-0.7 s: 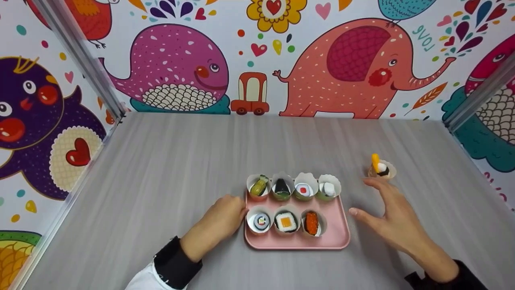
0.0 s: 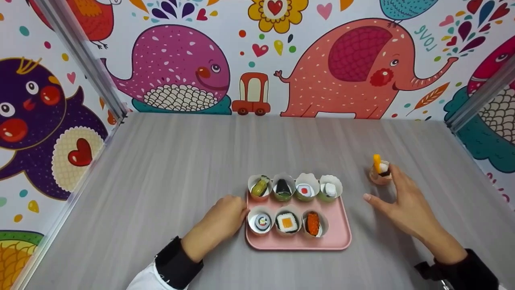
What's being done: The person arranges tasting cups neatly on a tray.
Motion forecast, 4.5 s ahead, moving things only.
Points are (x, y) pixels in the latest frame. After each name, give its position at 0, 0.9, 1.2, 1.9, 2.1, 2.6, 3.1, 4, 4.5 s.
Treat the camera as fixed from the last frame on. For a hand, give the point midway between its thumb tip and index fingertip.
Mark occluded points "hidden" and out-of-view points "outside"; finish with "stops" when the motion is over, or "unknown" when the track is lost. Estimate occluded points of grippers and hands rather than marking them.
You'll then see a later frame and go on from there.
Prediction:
paper tasting cup with yellow-topped sushi: (381, 170) (381, 170) (381, 170) (383, 169) (384, 169) (385, 172) (378, 183) (355, 207) (343, 218)
right hand: (377, 182) (378, 167) (378, 169) (378, 173) (379, 174) (378, 175) (372, 186) (349, 210) (338, 224)

